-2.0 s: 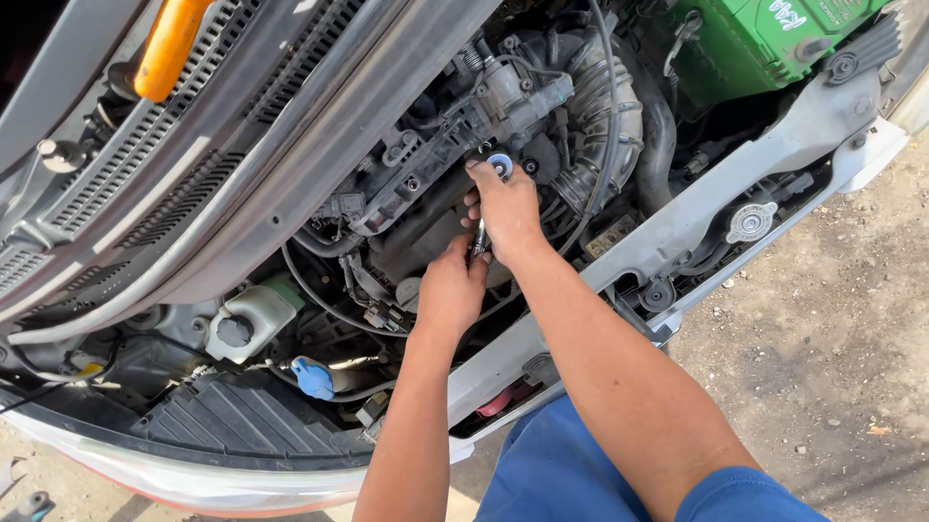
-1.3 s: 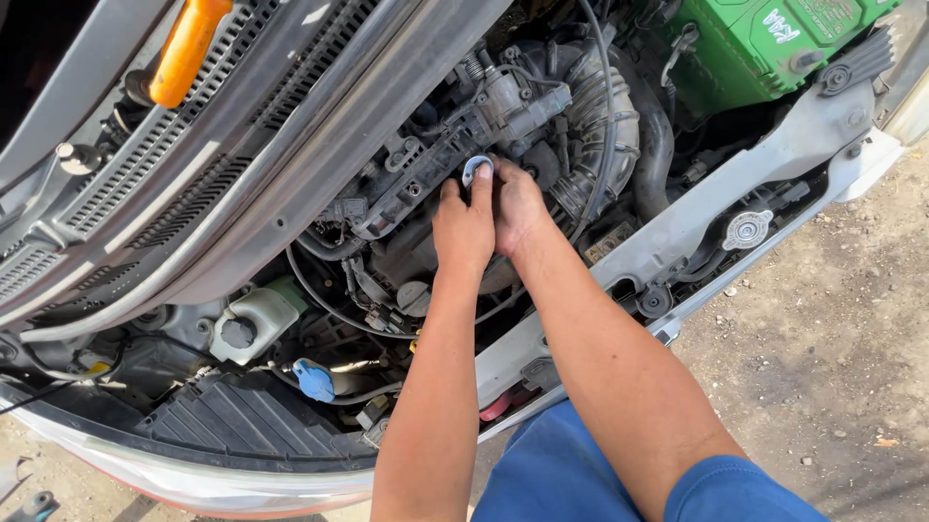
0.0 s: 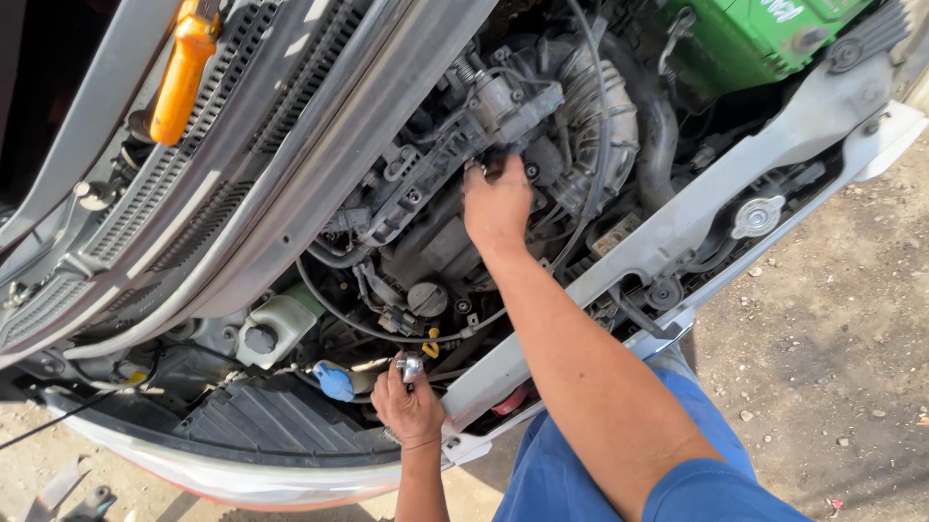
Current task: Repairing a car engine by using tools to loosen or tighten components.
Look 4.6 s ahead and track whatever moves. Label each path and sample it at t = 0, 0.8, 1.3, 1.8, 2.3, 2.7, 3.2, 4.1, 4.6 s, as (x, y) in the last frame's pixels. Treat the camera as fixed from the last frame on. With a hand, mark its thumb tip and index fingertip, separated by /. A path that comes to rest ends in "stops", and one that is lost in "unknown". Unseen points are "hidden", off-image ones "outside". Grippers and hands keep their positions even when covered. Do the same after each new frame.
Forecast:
chrome ratchet wrench: (405, 380) (394, 395) stops
chrome socket with extension bar: (489, 168) (479, 167) (481, 162) (487, 154) (485, 154) (493, 158) (485, 160) (491, 149) (494, 153)
right hand: (474, 161)/(484, 174) (481, 172)/(473, 160) (488, 171)/(482, 162) (493, 151)/(511, 123) (494, 153)/(499, 143) (501, 158)/(496, 150) (493, 164)/(491, 151) (496, 150)/(511, 141) (505, 157)/(500, 146)

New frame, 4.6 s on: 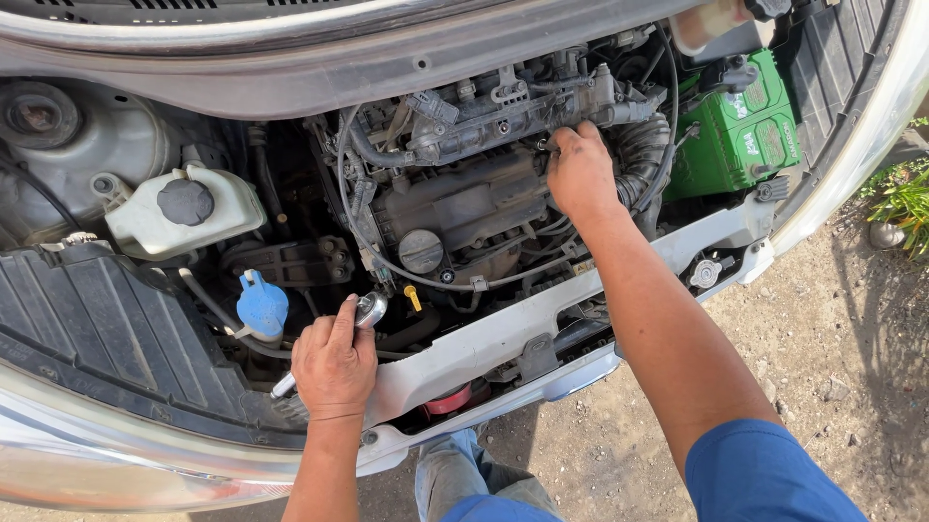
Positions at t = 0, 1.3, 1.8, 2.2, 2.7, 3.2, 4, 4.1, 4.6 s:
chrome ratchet wrench: (334, 342) (360, 349) (713, 275) (695, 227) (701, 234) (706, 235) (692, 245) (693, 245) (700, 230)
chrome socket with extension bar: (549, 144) (612, 335) (747, 286) (709, 242) (726, 248) (736, 247) (719, 250) (720, 249) (727, 236)
left hand: (360, 317)/(352, 302) (380, 329)/(376, 310) (604, 207)/(586, 208) (569, 167)/(534, 152) (567, 172)/(527, 162) (574, 164)/(537, 149) (571, 164)/(533, 145) (570, 164)/(534, 150) (535, 180)/(525, 157)
right hand: (557, 151)/(556, 140) (580, 363)/(580, 361) (692, 271)/(688, 268) (672, 230)/(674, 228) (677, 233)/(680, 231) (677, 242)/(686, 237) (682, 237)/(686, 236) (682, 234)/(688, 235) (680, 234)/(681, 228)

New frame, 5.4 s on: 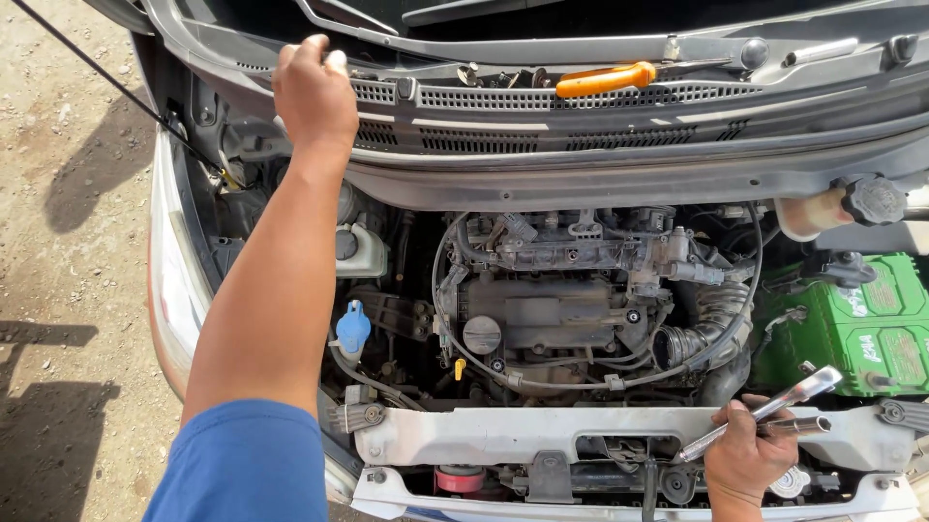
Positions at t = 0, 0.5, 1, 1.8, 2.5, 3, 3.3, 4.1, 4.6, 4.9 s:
chrome ratchet wrench: (761, 412) (722, 403) (453, 468) (522, 488) (522, 443) (550, 348) (607, 328) (605, 332) (602, 335) (606, 328)
chrome socket with extension bar: (793, 426) (748, 405) (637, 345) (616, 328) (608, 386) hidden hidden hidden hidden hidden
left hand: (331, 55)/(325, 42) (565, 426)/(571, 412) (453, 438)/(469, 437) (562, 469)/(551, 465) (604, 477)/(575, 453) (624, 376)/(612, 358) (651, 337)/(636, 334) (667, 363)/(620, 357) (667, 362)/(623, 359) (669, 363)/(617, 338)
right hand: (739, 405)/(741, 402) (707, 400)/(693, 421) (648, 371)/(648, 384) (626, 326)/(638, 356) (597, 398)/(607, 387) (828, 370)/(836, 357) (764, 376)/(774, 367) (768, 378)/(772, 368) (767, 377)/(771, 366) (664, 408)/(665, 393)

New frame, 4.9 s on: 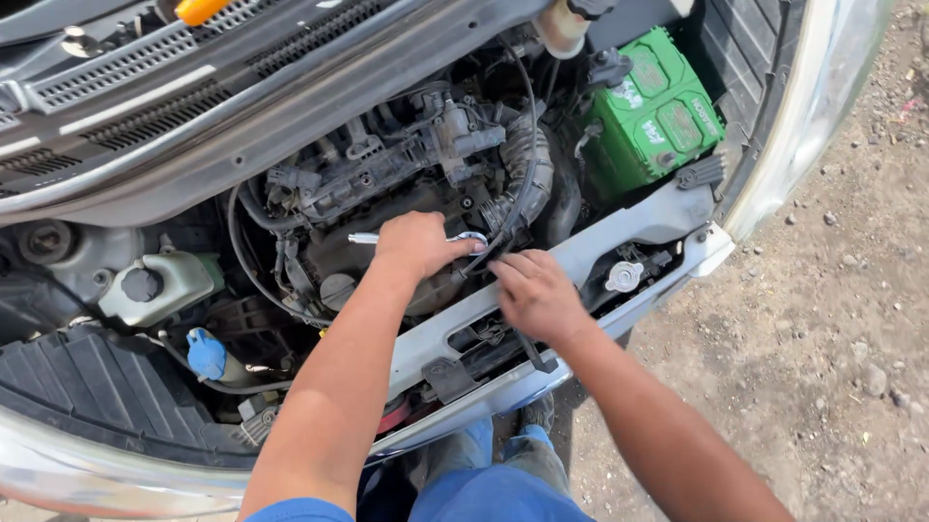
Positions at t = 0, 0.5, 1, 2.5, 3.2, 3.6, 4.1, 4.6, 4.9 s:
chrome ratchet wrench: (421, 241) (421, 231) (419, 258) (427, 252) (405, 265) (310, 369) (297, 383) (299, 379) (305, 378)
left hand: (481, 245)/(441, 242) (447, 245)/(441, 237) (424, 262)/(392, 268) (443, 257)/(440, 263) (441, 249)/(434, 253) (368, 338)/(335, 328) (345, 349)/(319, 344) stops
right hand: (498, 283)/(493, 271) (467, 259)/(474, 236) (462, 259)/(465, 245) (457, 264)/(451, 242) (465, 247)/(463, 238) (454, 250)/(471, 250) (471, 245)/(477, 242) (487, 249)/(492, 247) (477, 225)/(486, 224)

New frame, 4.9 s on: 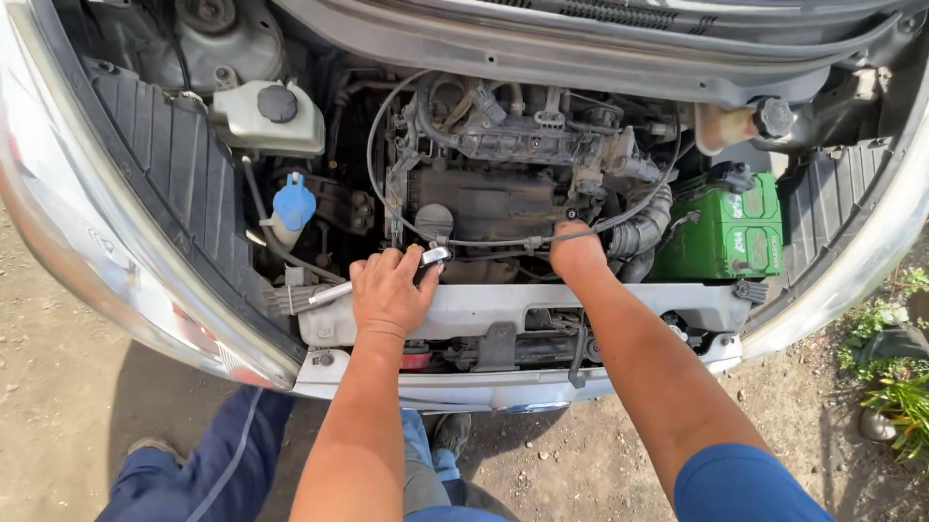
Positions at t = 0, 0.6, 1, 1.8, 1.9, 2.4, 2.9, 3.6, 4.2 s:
chrome socket with extension bar: hidden hidden hidden hidden hidden hidden (548, 227) (569, 229) (561, 235)
right hand: (565, 239)/(568, 243) (568, 243)/(570, 246) (563, 234)/(563, 229) (564, 238)/(564, 236) (562, 244)/(565, 244) (566, 243)/(567, 245) (557, 232)/(562, 225) (559, 258)/(563, 265) (555, 260)/(553, 269)

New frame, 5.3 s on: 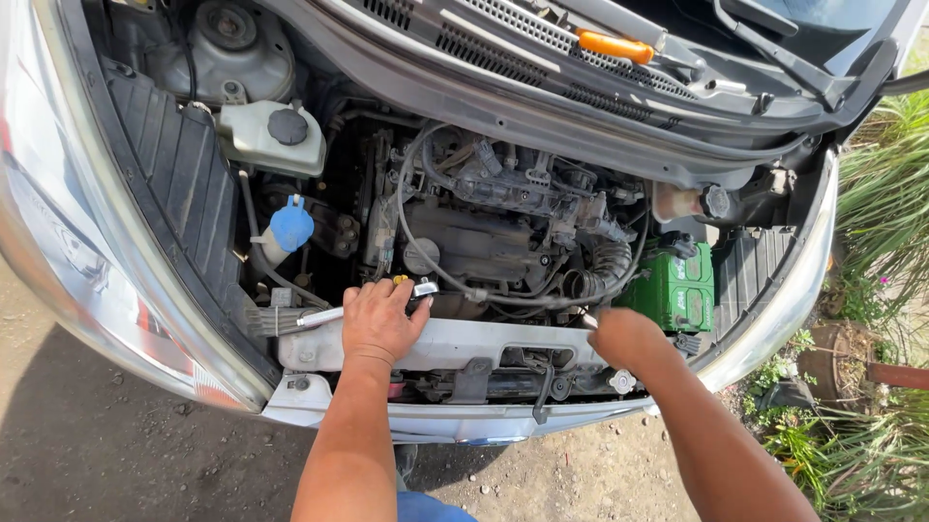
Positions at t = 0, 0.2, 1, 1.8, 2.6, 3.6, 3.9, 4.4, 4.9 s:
chrome ratchet wrench: (370, 304) (370, 304) (375, 311) (376, 307) (399, 285) (460, 224) (460, 224) (484, 253) (475, 254)
chrome socket with extension bar: (592, 322) (604, 287) outside (505, 223) (508, 223) hidden hidden hidden hidden
left hand: (427, 303)/(407, 288) (428, 301)/(407, 288) (434, 300)/(409, 302) (436, 300)/(412, 289) (460, 273)/(435, 261) (505, 223)/(480, 229) (479, 232)/(461, 233) (489, 258)/(476, 272) (466, 258)/(461, 262)
right hand: (591, 334)/(608, 337) (595, 303)/(615, 308) outside (503, 226)/(510, 225) (496, 228)/(496, 237) (503, 229)/(499, 224) (498, 213)/(493, 224) (484, 228)/(487, 231) (513, 226)/(496, 227)

